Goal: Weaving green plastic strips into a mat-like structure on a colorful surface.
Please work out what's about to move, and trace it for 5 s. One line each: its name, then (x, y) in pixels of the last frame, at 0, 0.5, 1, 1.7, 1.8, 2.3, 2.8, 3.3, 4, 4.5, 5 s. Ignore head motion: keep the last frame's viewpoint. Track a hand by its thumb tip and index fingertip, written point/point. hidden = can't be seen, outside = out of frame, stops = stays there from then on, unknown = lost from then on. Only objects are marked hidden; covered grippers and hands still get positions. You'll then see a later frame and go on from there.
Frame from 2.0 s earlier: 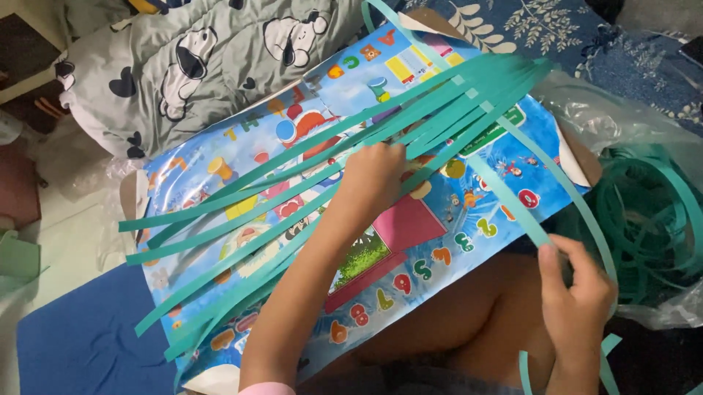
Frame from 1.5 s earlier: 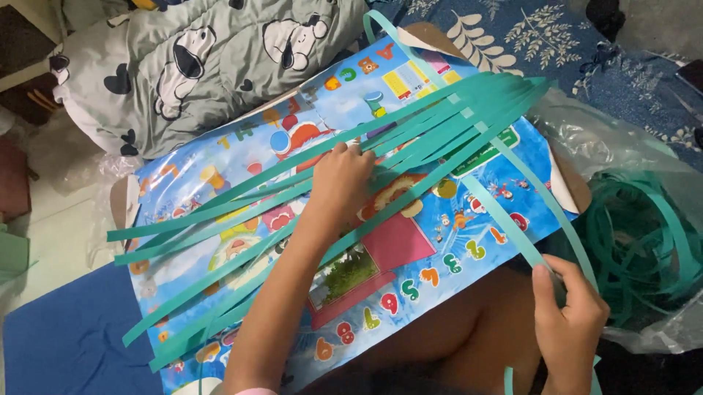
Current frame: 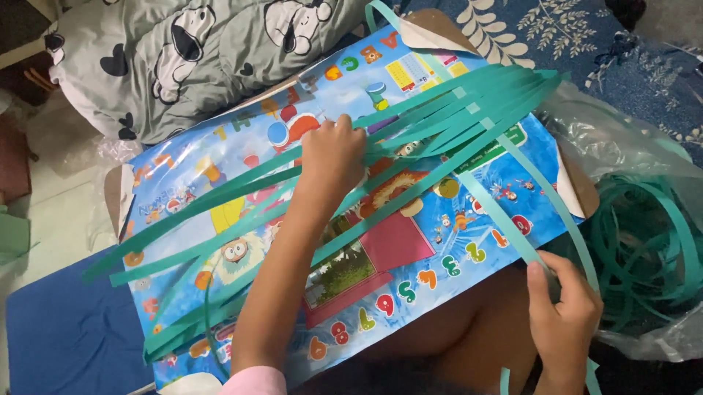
bunch of long green plastic strips: (357, 159) (353, 146) (341, 154) (351, 164) (346, 165) (367, 170) stops
light green plastic strip: (533, 260) (454, 250) (430, 197) (429, 204) (430, 207) (451, 197) (469, 182) (507, 172) (509, 170) (513, 171) (519, 170)
left hand: (344, 154)/(349, 147) (347, 142)/(326, 128) (346, 144)/(332, 124) (319, 137)/(341, 123) (325, 131)/(344, 118) (377, 92)/(353, 82) (393, 89)/(391, 86) (431, 105)/(432, 90) (440, 96)/(436, 80) (448, 101)/(442, 95) (449, 100)/(441, 84)
right hand: (532, 268)/(540, 258) (443, 247)/(446, 241) (391, 135)/(388, 138) (382, 178)/(390, 176) (389, 187)/(397, 183) (458, 277)/(459, 235) (468, 251)/(486, 210) (478, 195)/(522, 179) (484, 193)/(519, 172) (500, 193)/(516, 176) (475, 186)/(495, 160)

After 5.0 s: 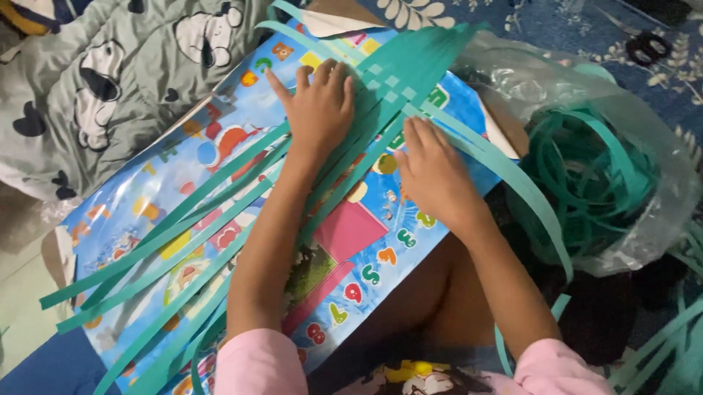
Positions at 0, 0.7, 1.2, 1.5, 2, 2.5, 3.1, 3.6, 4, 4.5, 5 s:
left hand: (350, 77)/(339, 63) (351, 73)/(346, 61) (354, 69)/(348, 58) (355, 67)/(347, 56) (360, 46)/(336, 59) (359, 48)/(340, 50) (352, 46)/(335, 45) (343, 55)/(324, 57) (377, 53)/(359, 54) (393, 91)/(385, 80) (389, 116)/(390, 104)
right hand: (399, 155)/(410, 123) (401, 163)/(434, 127) (381, 148)/(429, 111) (373, 145)/(415, 103) (379, 160)/(416, 131) (390, 169)/(425, 136) (399, 168)/(426, 139) (409, 157)/(443, 138) (420, 154)/(446, 126) (430, 165)/(448, 136) (540, 248)/(574, 215)

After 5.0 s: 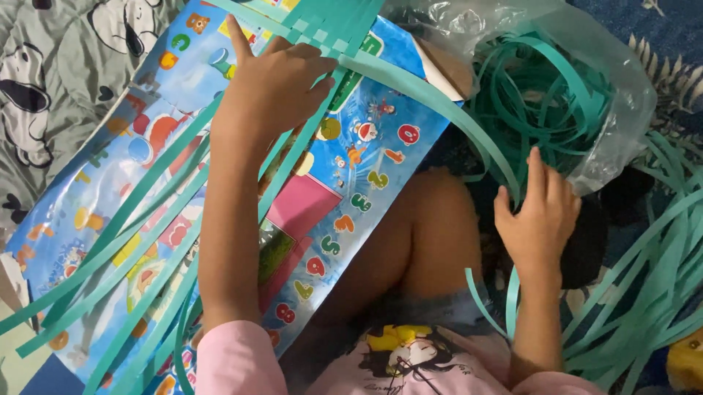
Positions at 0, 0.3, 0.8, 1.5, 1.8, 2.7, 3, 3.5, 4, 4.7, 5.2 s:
light green plastic strip: (379, 75) (379, 75) (386, 77) stops
left hand: (327, 78)/(328, 65) (317, 74)/(325, 59) (312, 74)/(321, 57) (361, 59)/(346, 15) (353, 57)/(344, 19) (349, 54)/(341, 15) (351, 53)/(342, 14) (351, 54)/(342, 16) (354, 54)/(344, 18) (345, 58)/(336, 21) (350, 56)/(341, 19)
right hand: (508, 190)/(536, 149) (502, 187)/(512, 180) (478, 189)/(489, 184) (501, 198)/(515, 190) (508, 201)/(522, 190) (494, 208)/(508, 195) (474, 193)/(486, 184) (504, 205)/(503, 177) (496, 188)/(508, 159) (495, 166)/(507, 150) (499, 155)/(506, 139)

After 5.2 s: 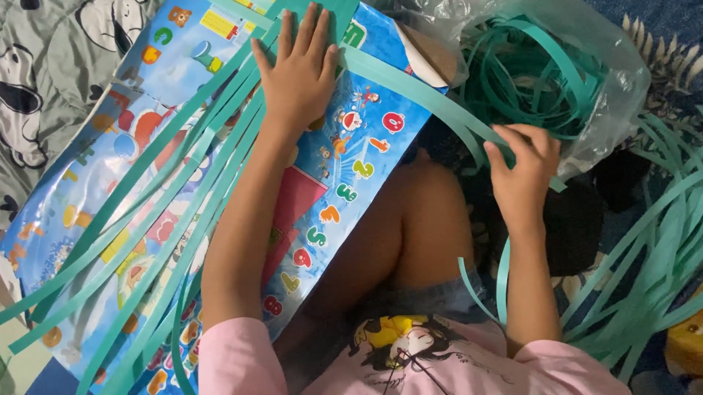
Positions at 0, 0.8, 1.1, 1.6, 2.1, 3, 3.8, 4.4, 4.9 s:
light green plastic strip: (381, 68) (382, 66) (381, 67) (353, 32) stops
light green plastic strip: hidden hidden hidden hidden hidden hidden (540, 311) outside (529, 363)
black cloth item: (569, 230) (569, 230) (569, 230) (569, 230) (569, 230) (569, 230) (569, 230) (564, 225) (608, 219)
left hand: (335, 49)/(325, 12) (336, 46)/(326, 9) (336, 46)/(326, 8) (336, 47)/(326, 10) (333, 47)/(323, 10) (335, 45)/(328, 6) (464, 224)/(460, 188) (452, 335)/(450, 341) (403, 303)/(382, 283)
right hand: (487, 147)/(494, 130) (478, 154)/(483, 133) (528, 144)/(516, 127) (607, 176)/(566, 154) (496, 221)/(507, 174) (553, 250)/(562, 218) (508, 274)/(512, 264) (549, 258)/(564, 258) (589, 200)/(616, 198)

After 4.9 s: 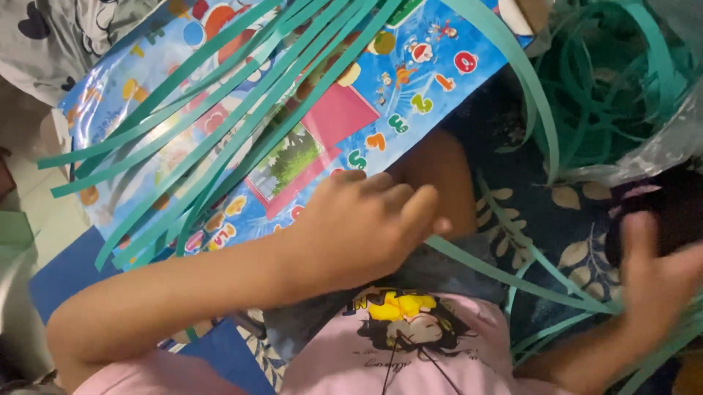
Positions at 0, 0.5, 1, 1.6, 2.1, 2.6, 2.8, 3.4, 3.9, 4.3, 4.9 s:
bunch of long green plastic strips: (258, 82) (258, 82) (258, 82) (258, 82) (258, 82) (269, 62) (276, 62) (273, 61) (282, 66) (276, 49) (277, 61)
light green plastic strip: (571, 302) (491, 180) (441, 133) (330, 44) (393, 89) (440, 99) (444, 99) (460, 86) (460, 85) (429, 75) (412, 98)
black cloth item: (665, 225) (642, 205) (642, 205) hidden hidden hidden hidden hidden hidden hidden hidden
left hand: (444, 227)/(428, 202) outside outside outside outside (334, 31)/(322, 30) (332, 51)/(329, 48) (356, 35)/(348, 27) (323, 45)/(326, 22) (303, 29)/outside (293, 35)/(291, 31)
right hand: (650, 199)/(681, 204) (530, 256)/(519, 219) unknown

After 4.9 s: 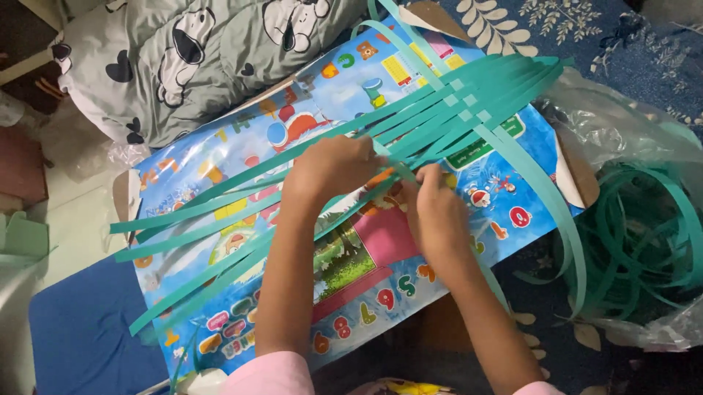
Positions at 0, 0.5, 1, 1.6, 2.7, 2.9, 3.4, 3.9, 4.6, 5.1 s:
bunch of long green plastic strips: (346, 172) (343, 171) (344, 169) (350, 166) (348, 169) (351, 168) (357, 167) (346, 187) stops
light green plastic strip: (467, 247) (463, 242) (464, 238) (460, 236) (449, 228) (451, 229) (437, 209) (430, 205) (488, 145) (488, 152)
left hand: (371, 165)/(367, 155) (347, 159)/(351, 142) (368, 141)/(375, 135) (353, 147)/(363, 143) (338, 118)/(347, 99) (340, 107)/(344, 92) (355, 125)/(360, 109) (352, 120)/(362, 110) (379, 61)/(365, 47) (405, 84)/(388, 58)
right hand: (405, 183)/(420, 179) (413, 188)/(421, 186) (403, 188)/(413, 186) (402, 191)/(412, 185) (427, 215)/(428, 200) (428, 214)/(430, 199) (419, 198)/(426, 185) (435, 224)/(433, 202) (472, 197)/(472, 178) (467, 191)/(471, 167)

